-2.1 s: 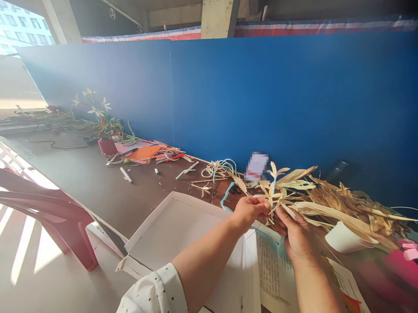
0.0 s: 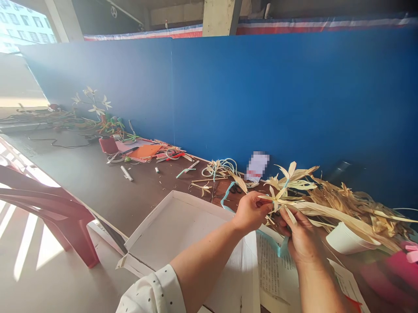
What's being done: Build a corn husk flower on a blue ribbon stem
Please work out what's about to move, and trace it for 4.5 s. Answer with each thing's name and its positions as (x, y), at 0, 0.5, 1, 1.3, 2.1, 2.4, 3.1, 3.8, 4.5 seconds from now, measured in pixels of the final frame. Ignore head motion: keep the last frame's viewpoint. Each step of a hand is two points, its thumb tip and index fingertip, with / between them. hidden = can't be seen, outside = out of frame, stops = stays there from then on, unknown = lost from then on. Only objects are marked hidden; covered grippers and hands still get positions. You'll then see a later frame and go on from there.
corn husk flower on blue ribbon stem: (277, 200) (275, 199) (273, 199) (273, 200) (272, 200) (271, 200) (271, 200) stops
left hand: (275, 206)/(274, 203) (272, 205)/(272, 203) (273, 205)/(270, 207) (277, 205)/(271, 205) (279, 205)/(271, 204) (278, 206)/(273, 205) (276, 205)/(268, 207) (273, 204)/(266, 205) (272, 205)/(265, 207)
right hand: (281, 208)/(279, 207) (280, 207)/(278, 204) (279, 208)/(278, 207) (280, 206)/(279, 210) (282, 208)/(281, 209) (282, 208)/(281, 209) (284, 207)/(285, 208) (283, 207)/(285, 205) (285, 206)/(289, 205)

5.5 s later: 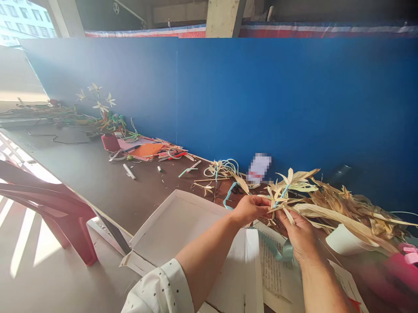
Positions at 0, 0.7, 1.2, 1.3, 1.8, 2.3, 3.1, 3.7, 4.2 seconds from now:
right hand: (276, 208)/(273, 202) (276, 208)/(274, 203) (277, 208)/(275, 205) (278, 208)/(275, 205) (278, 208)/(274, 205) (280, 209)/(278, 206) stops

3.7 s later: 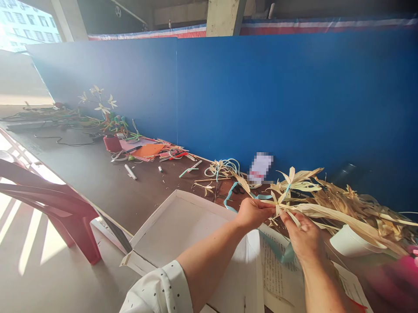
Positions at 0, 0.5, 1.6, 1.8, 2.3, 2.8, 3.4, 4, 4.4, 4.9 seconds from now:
corn husk flower on blue ribbon stem: (280, 203) (280, 204) (270, 200) (268, 199) (270, 199) (272, 200) (271, 198) (269, 196) stops
left hand: (278, 210)/(278, 206) (283, 210)/(280, 208) (274, 203)/(270, 206) (272, 201)/(270, 204) (272, 202)/(272, 206) (274, 204)/(275, 205) (277, 202)/(274, 202) (275, 199)/(273, 198) (269, 197)/(270, 195) (270, 196)/(271, 195)
right hand: (281, 209)/(281, 210) (282, 209)/(281, 208) (296, 209)/(299, 206) (298, 209)/(300, 206) (296, 208)/(294, 206) (289, 209)/(286, 204) (290, 210)/(287, 206) (292, 210)/(290, 207) stops

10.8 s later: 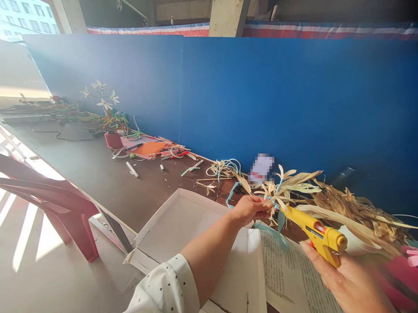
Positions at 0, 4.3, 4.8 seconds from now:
yellow hot glue gun: (315, 230) (329, 289) (329, 289)
small corn husk petal piece: hidden (321, 246) (307, 229)
right hand: (304, 248)/(303, 243) (330, 237)/(328, 227) (315, 226)/(302, 213)

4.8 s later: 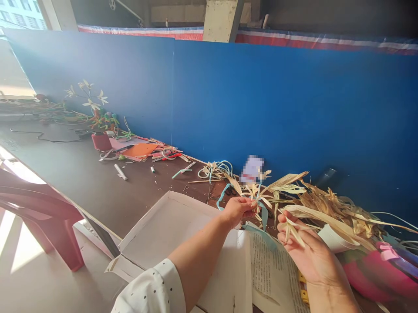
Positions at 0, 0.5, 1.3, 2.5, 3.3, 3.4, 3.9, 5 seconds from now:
small corn husk petal piece: (291, 229) (296, 213) (269, 204) (271, 207) (270, 204) (269, 204) (272, 207) (271, 208)
left hand: (259, 202)/(258, 206) (259, 203)/(257, 207) (261, 203)/(259, 206) (261, 203)/(259, 206) (261, 203)/(259, 206) (261, 203)/(260, 206) (264, 205)/(262, 209) (266, 208)/(263, 210)
right hand: (298, 225)/(287, 213) (290, 214)/(286, 210) (272, 206)/(272, 205) (275, 207)/(275, 205) (269, 202)/(273, 203) (271, 202)/(272, 202) (270, 204)/(271, 202) (266, 203)/(266, 201)

